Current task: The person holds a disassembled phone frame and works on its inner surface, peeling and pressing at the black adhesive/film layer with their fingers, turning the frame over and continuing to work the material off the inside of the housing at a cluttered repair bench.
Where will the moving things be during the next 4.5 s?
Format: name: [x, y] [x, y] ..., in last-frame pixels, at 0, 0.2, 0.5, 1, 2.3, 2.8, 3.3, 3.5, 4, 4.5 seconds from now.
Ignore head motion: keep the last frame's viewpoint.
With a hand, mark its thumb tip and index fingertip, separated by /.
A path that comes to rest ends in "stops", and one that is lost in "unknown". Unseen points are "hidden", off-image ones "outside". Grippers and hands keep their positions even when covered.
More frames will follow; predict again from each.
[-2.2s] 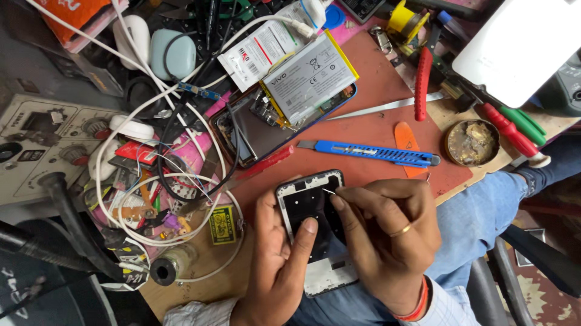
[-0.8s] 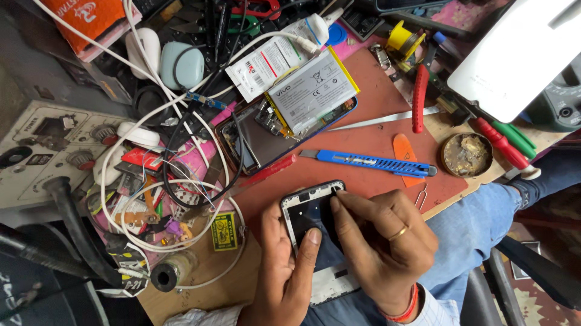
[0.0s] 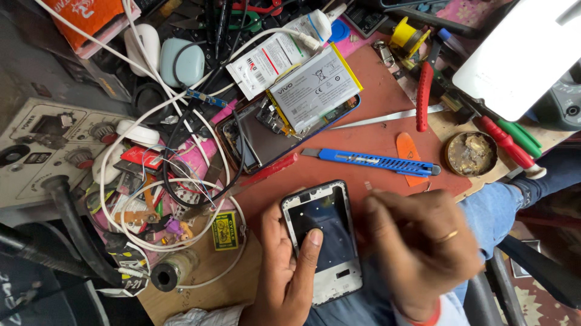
thin metal needle: [369, 187] [381, 197] [385, 209] [341, 197] [337, 195] [334, 195] [336, 194] [338, 192] [324, 198] [310, 205]
right hand: [373, 198]/[385, 192] [394, 216]/[399, 201] [393, 224]/[403, 206] [348, 208]/[358, 195] [343, 206]/[355, 196] [338, 206]/[349, 196] [343, 204]/[350, 193] [344, 203]/[352, 192] [349, 202]/[357, 192] [320, 217]/[325, 206]

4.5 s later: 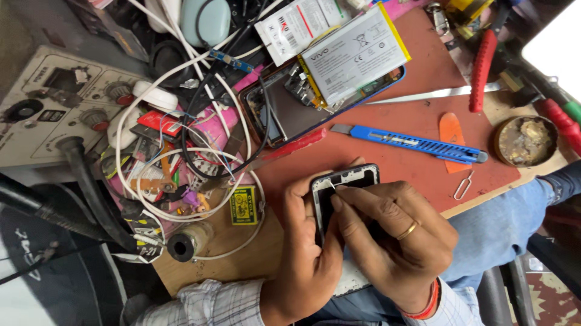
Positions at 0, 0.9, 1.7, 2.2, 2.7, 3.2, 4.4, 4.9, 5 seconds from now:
left hand: [341, 219]/[333, 173] [342, 221]/[333, 175] [342, 232]/[335, 178] [340, 232]/[335, 178] [344, 223]/[337, 180] [341, 223]/[335, 179] [337, 232]/[334, 180] stops
right hand: [343, 199]/[350, 187] [341, 200]/[350, 185] [341, 201]/[352, 184] [339, 202]/[350, 185] [348, 198]/[358, 188] [345, 200]/[355, 189] [331, 213]/[341, 190] [336, 225]/[333, 198] [335, 218]/[338, 196]

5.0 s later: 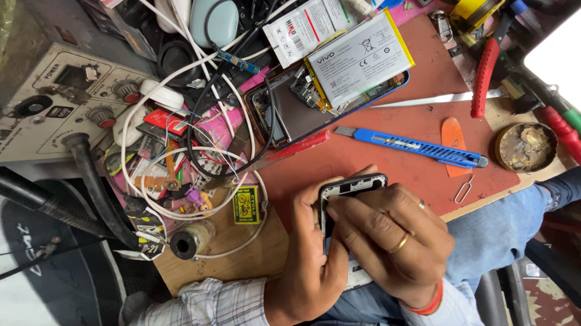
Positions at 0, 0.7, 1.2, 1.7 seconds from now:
right hand: [337, 219]/[340, 197] [344, 202]/[357, 190] [351, 199]/[363, 191] [345, 202]/[355, 192]

